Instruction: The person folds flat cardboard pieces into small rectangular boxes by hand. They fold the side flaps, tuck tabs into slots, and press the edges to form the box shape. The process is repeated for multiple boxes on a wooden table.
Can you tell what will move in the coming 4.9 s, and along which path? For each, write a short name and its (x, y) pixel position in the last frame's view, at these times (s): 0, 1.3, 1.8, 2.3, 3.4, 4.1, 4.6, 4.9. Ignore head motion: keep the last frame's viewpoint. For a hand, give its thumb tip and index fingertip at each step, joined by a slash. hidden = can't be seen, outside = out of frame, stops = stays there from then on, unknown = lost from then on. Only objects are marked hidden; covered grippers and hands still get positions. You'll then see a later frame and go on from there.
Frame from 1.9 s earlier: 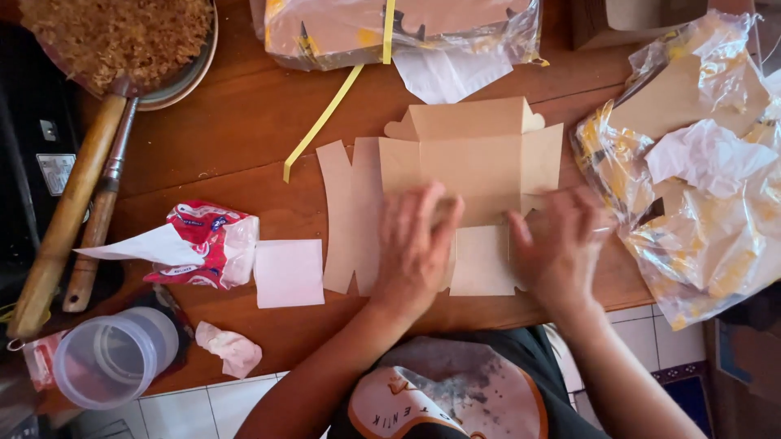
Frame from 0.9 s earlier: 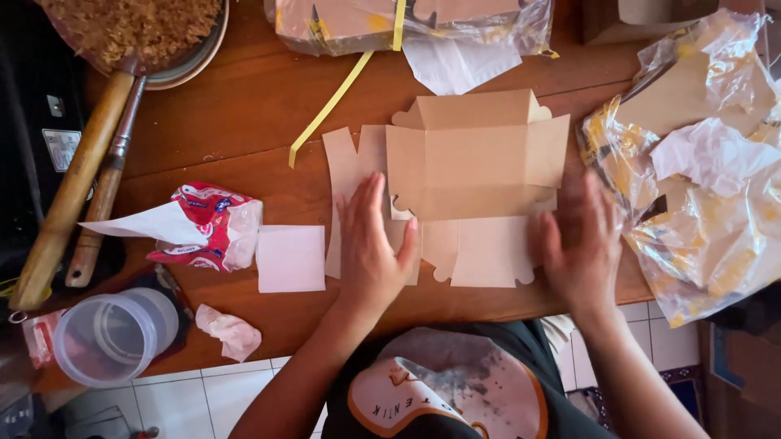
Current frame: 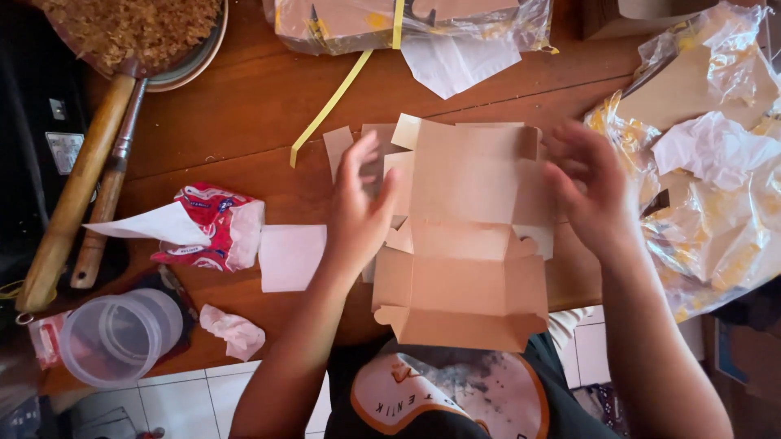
brown cardboard box blank: (464, 232) (470, 250) (465, 251) (463, 239) (448, 226) (442, 218) (437, 221) (433, 224)
left hand: (393, 174)/(373, 136) (445, 211)/(436, 171) (404, 209)/(367, 173) (404, 194)/(406, 167) (490, 211)/(485, 201) (482, 214)/(479, 206) (489, 215)/(482, 209) (492, 217)/(486, 210)
right hand: (547, 170)/(565, 132) (489, 195)/(493, 159) (515, 193)/(545, 152) (520, 174)/(528, 152) (504, 196)/(503, 195) (489, 207)/(498, 204) (495, 208)/(501, 206) (497, 208)/(502, 204)

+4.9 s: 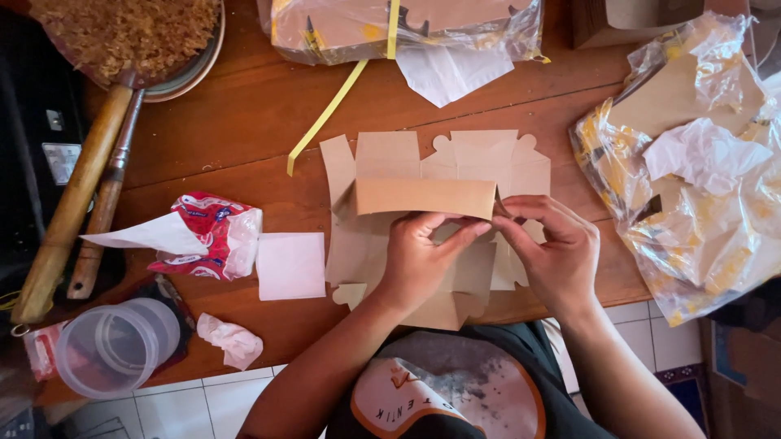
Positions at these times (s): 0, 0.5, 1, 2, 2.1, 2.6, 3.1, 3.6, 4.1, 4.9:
brown cardboard box blank: (430, 234) (428, 235) (419, 241) (466, 234) (460, 227) (470, 228) (478, 232) stops
left hand: (488, 227)/(482, 221) (477, 226)/(479, 225) (475, 222)/(475, 211) (398, 198)/(389, 175) (391, 196)/(390, 187) (426, 209)/(426, 201) (439, 213)/(441, 201) (439, 215)/(439, 207) stops
right hand: (493, 219)/(498, 214) (499, 221)/(495, 220) (486, 223)/(487, 222) (538, 182)/(552, 179) (531, 178)/(562, 169) (479, 201)/(487, 201) (457, 218)/(467, 219) (457, 220)/(471, 222) (468, 218)/(477, 218) (460, 219)/(467, 219)

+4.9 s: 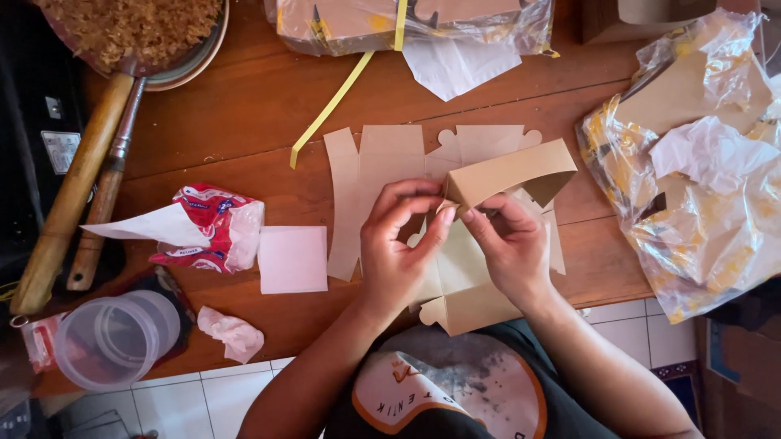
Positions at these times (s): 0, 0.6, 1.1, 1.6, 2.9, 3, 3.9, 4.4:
brown cardboard box blank: (486, 227) (481, 224) (485, 225) (486, 224) (491, 233) (489, 237) (483, 248) (478, 287)
left hand: (449, 212)/(446, 206) (445, 207)/(438, 204) (453, 207)/(447, 201) (457, 206)/(448, 202) (435, 206)/(423, 156) (418, 204)/(408, 152) (405, 227)/(431, 203) (404, 305)/(426, 263)
right hand: (467, 215)/(474, 215) (464, 213)/(470, 210) (470, 217)/(477, 213) (472, 212)/(478, 208) (453, 206)/(454, 208) (447, 223)/(442, 214) (537, 250)/(518, 221) (506, 292)/(502, 259)

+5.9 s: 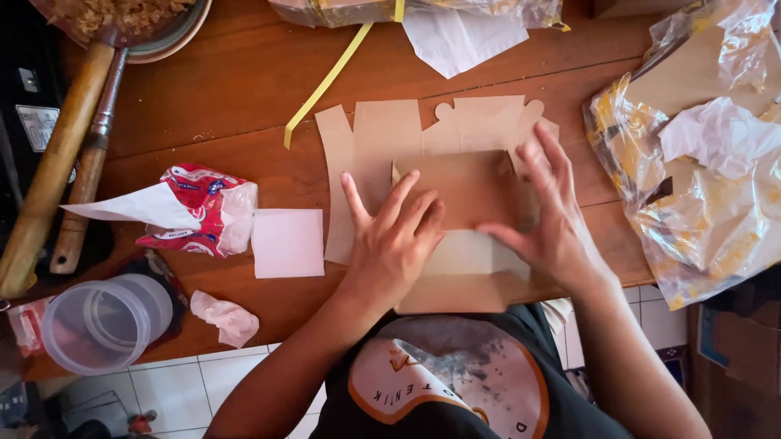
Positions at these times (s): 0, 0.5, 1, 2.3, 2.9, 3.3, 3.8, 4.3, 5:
brown cardboard box blank: (464, 226) (463, 207) (468, 196) (466, 152) (440, 158) (444, 139) (461, 139) (459, 151) (460, 155)
left hand: (444, 225)/(439, 205) (451, 225)/(448, 217) (432, 206)/(434, 197) (403, 176)/(381, 144) (500, 246)/(477, 195) (459, 210)/(455, 207) (441, 199)/(447, 194) (434, 191)/(439, 190) (437, 198)/(444, 180)
right hand: (482, 228)/(525, 149) (488, 221)/(481, 210) (492, 209)/(522, 142) (537, 157)/(546, 151) (502, 199)/(508, 201) (503, 177)/(507, 177) (480, 178)/(470, 173) (478, 194)/(467, 197) (473, 206)/(462, 200)

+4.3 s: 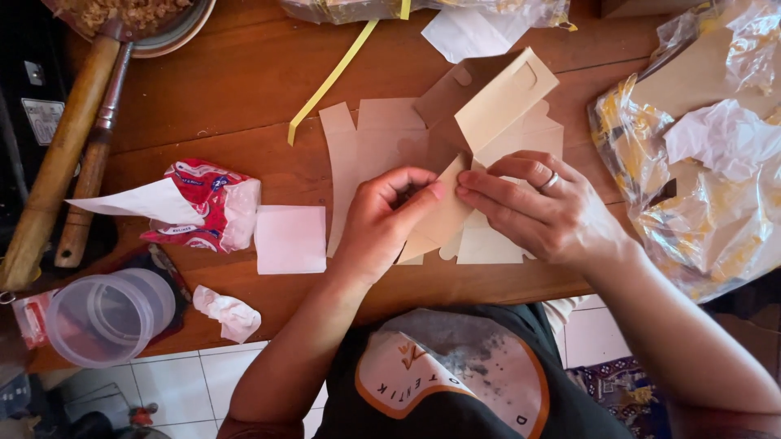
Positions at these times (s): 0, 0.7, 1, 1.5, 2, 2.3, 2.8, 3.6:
brown cardboard box blank: (466, 149) (467, 152) (462, 149) (418, 109) (421, 130) (420, 158) (428, 170) (516, 189)
left hand: (440, 188)/(445, 188) (443, 195)/(450, 178) (437, 194)/(445, 171) (436, 165)/(426, 121) (463, 194)/(456, 183) (464, 197)/(457, 197) (481, 196)/(478, 184) (431, 203)/(461, 190)
right hand: (485, 192)/(474, 195) (479, 204)/(468, 198) (476, 190)/(466, 185) (478, 239)/(450, 175) (486, 199)/(498, 199) (487, 183)/(512, 185) (505, 177)/(511, 171) (607, 152)/(555, 133)

